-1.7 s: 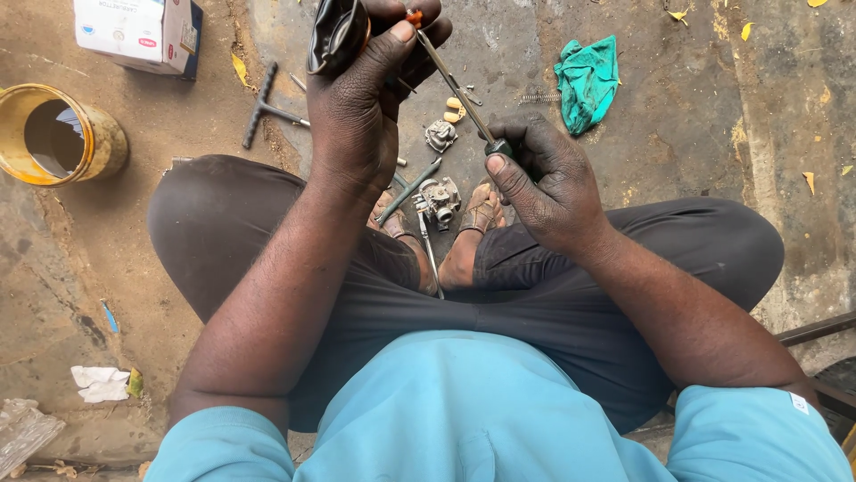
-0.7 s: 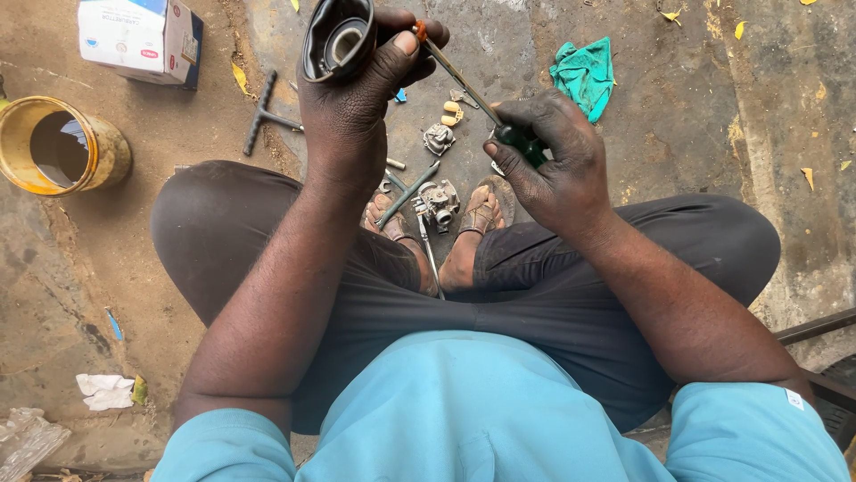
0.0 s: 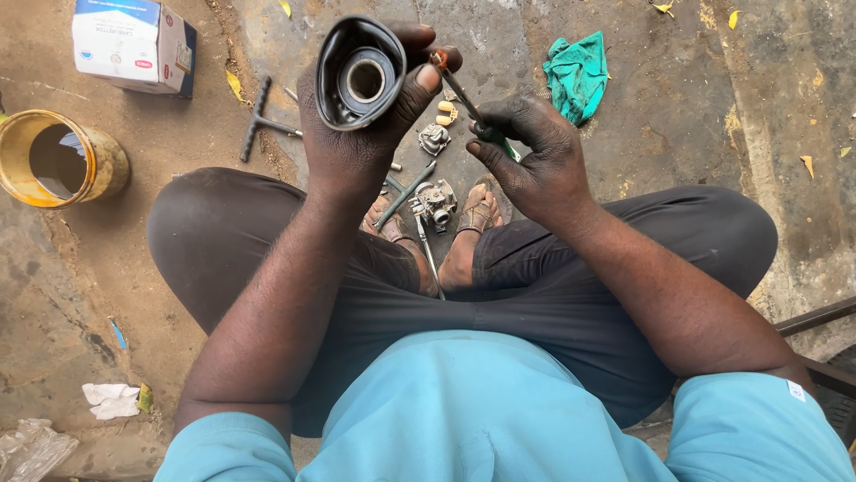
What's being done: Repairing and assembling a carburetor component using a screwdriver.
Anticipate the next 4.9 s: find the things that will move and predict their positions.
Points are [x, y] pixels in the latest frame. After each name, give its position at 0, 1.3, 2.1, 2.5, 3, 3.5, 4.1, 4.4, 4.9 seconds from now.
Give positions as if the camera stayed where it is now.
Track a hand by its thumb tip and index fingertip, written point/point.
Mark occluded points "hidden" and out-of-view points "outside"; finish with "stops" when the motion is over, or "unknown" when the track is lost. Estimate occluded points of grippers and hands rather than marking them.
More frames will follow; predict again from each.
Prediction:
black carburetor diaphragm slide: [360, 74] [341, 48] [396, 69] [403, 72] [408, 84] [425, 98] [442, 123] [442, 137] [448, 144]
green-handled screwdriver: [481, 125] [485, 122] [455, 126] [459, 132] [456, 140] [477, 138] [524, 172] [558, 184] [531, 187]
small orange plastic retainer: [437, 59] [458, 65] [409, 79] hidden hidden hidden hidden hidden hidden
left hand: [435, 80]/[422, 38] [382, 49]/[358, 25] [383, 68]/[388, 44] [378, 68]/[402, 30] [369, 64]/[420, 36] [422, 93]/[440, 70] [462, 141]/[465, 109] [458, 145]/[459, 114] [457, 149]/[466, 118]
right hand: [469, 148]/[479, 122] [467, 143]/[475, 114] [453, 162]/[459, 129] [455, 166]/[460, 133] [452, 168]/[458, 136] [466, 162]/[471, 125] [508, 205]/[531, 167] [577, 216]/[622, 169] [535, 217]/[569, 179]

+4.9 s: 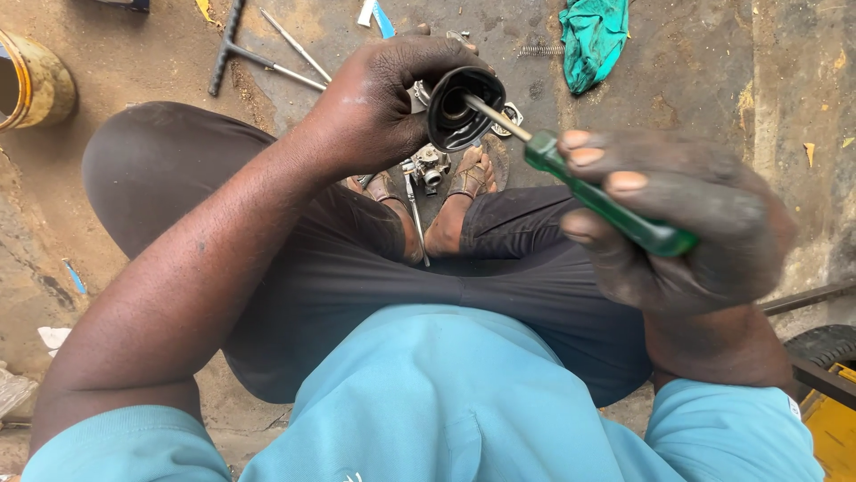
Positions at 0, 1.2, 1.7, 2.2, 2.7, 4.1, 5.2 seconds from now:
black carburetor diaphragm slide: [464, 107] [457, 103] [455, 99] [452, 98] [448, 94] [448, 88] [444, 81]
green-handled screwdriver: [572, 171] [562, 165] [565, 161] [552, 155] [556, 157] [549, 161] [574, 165]
left hand: [475, 114]/[488, 77] [471, 110]/[485, 67] [467, 108]/[478, 70] [464, 107]/[473, 64] [458, 97]/[463, 59] [459, 94]/[460, 53] [463, 91]/[462, 52]
right hand: [572, 207]/[623, 166] [568, 215]/[617, 180] [568, 200]/[614, 166] [558, 205]/[596, 174] [553, 198]/[596, 168] [542, 212]/[582, 191] [589, 210]/[633, 185]

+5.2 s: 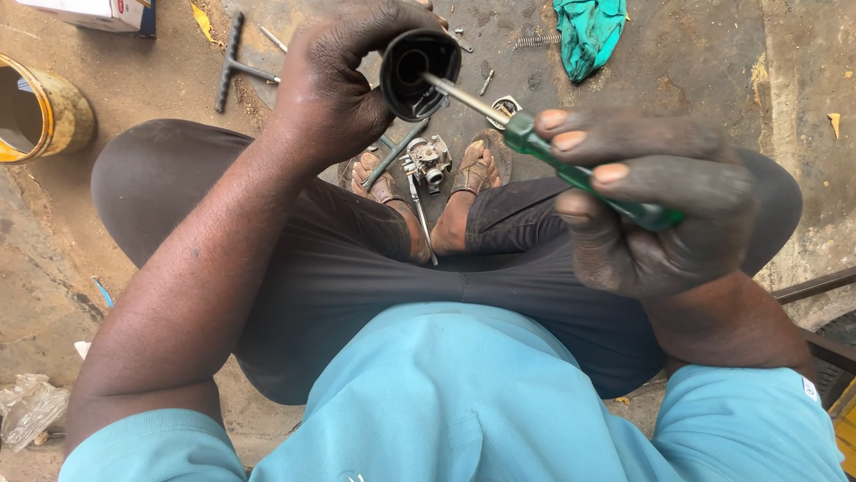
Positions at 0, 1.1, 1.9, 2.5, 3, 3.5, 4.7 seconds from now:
black carburetor diaphragm slide: [420, 74] [430, 83] [459, 117] [432, 79] [436, 96] [442, 111] [392, 54]
green-handled screwdriver: [546, 149] [574, 158] [484, 150] [540, 117] [531, 131] [521, 146] [632, 92]
left hand: [440, 82]/[435, 43] [441, 88]/[440, 46] [421, 109]/[458, 84] [442, 94]/[431, 50] [455, 111]/[442, 63] [479, 132]/[471, 78] [453, 93]/[450, 62]
right hand: [565, 193]/[605, 165] [587, 203]/[629, 162] [467, 76]/[442, 104] [517, 49]/[518, 42] [497, 74]/[506, 64] [491, 105]/[500, 99] [643, 90]/[715, 61]

